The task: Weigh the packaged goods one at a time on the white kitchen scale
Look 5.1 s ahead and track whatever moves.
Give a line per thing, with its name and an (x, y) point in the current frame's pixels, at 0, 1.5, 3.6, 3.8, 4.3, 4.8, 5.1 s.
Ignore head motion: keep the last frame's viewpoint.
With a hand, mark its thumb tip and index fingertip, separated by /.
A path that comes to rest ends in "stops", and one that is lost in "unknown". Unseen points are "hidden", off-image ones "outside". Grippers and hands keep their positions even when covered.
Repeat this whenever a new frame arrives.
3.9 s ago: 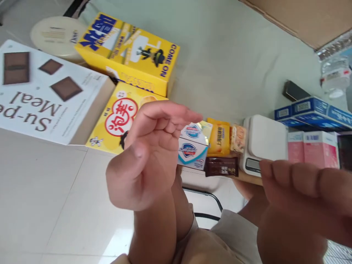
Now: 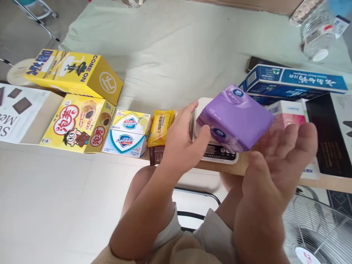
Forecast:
purple tissue pack: (235, 120) (132, 86) stops
orange laundry soap pack: hidden hidden outside outside outside (240, 111) (230, 116)
left hand: (206, 126)/(202, 104) (115, 117)/(108, 130) outside outside unknown
right hand: (249, 150)/(302, 122) (133, 102)/(134, 69) outside outside unknown

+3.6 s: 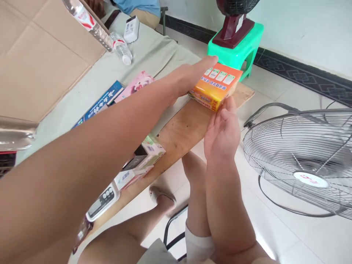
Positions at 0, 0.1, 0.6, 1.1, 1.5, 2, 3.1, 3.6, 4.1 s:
orange laundry soap pack: (216, 85) (223, 85) hidden outside (4, 247) (39, 219) outside outside outside
left hand: (216, 60)/(210, 79) (221, 54)/(219, 85) unknown

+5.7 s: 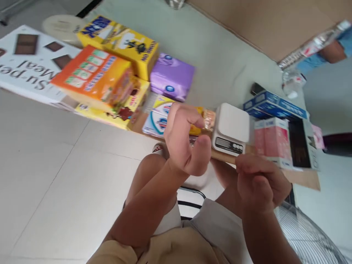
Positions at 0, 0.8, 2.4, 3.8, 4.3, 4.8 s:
pink glass cup box: (318, 136) outside (351, 128) (267, 89) (221, 79) (210, 83)
left hand: (207, 137)/(208, 134) (335, 149)/(342, 142) (295, 137)/(284, 111) (277, 147)/(243, 88) (237, 110)/(216, 93) (231, 105)/(212, 95)
right hand: (253, 175)/(240, 174) (350, 168)/(331, 165) (314, 152)/(312, 130) unknown

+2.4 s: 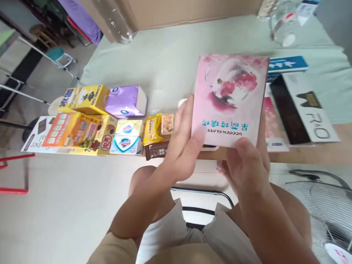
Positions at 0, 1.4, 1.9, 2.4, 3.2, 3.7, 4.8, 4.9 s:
pink glass cup box: (230, 100) (112, 107) (146, 90) (154, 92) stops
black and silver R&O toothpaste box: (303, 108) (303, 108) (303, 108) (303, 108) (303, 108) (303, 108) (229, 88) (212, 98)
left hand: (201, 128)/(200, 97) (165, 151)/(124, 104) (145, 120)/(145, 104) (145, 115)/(148, 106) (157, 120)/(163, 126) (239, 129)/(241, 137) (228, 124)/(222, 94) (207, 122)/(204, 101)

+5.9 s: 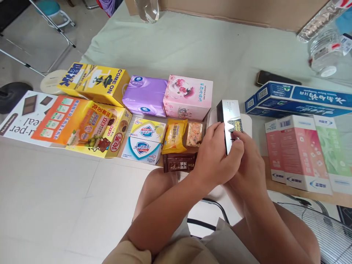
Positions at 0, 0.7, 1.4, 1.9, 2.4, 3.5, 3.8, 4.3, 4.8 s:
black and silver R&O toothpaste box: (230, 125) (238, 119) (223, 123) (223, 79) (199, 77) (184, 84) stops
pink toothpaste box: (308, 153) (308, 153) (308, 153) (308, 153) (308, 153) (308, 153) (308, 153) (307, 147) (290, 123)
green toothpaste box: (335, 153) (335, 153) (335, 153) (335, 153) (335, 153) (335, 153) (335, 153) (350, 147) (322, 155)
left hand: (238, 139)/(235, 131) (243, 143)/(237, 124) (196, 145)/(197, 142) (157, 120)/(164, 107) (162, 102)/(175, 90) (241, 122)/(244, 131) (309, 181)/(303, 165) (318, 173)/(276, 142) (274, 163)/(264, 132)
right hand: (222, 153)/(231, 133) (227, 153)/(236, 135) (203, 170)/(216, 148) (217, 126)/(209, 101) (205, 79)/(191, 63) outside outside outside (283, 180)/(294, 157)

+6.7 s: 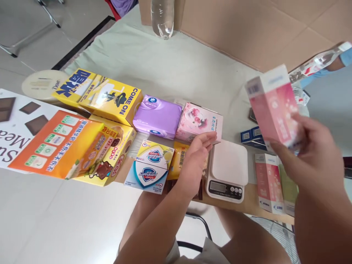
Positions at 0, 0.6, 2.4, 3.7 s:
pink toothpaste box: hidden (201, 104) (223, 113) (223, 113)
green toothpaste box: (290, 189) (290, 189) (290, 189) (250, 156)
left hand: (207, 144)/(213, 135) (197, 136)/(207, 130) (287, 192)/(285, 192) (263, 194)/(252, 170)

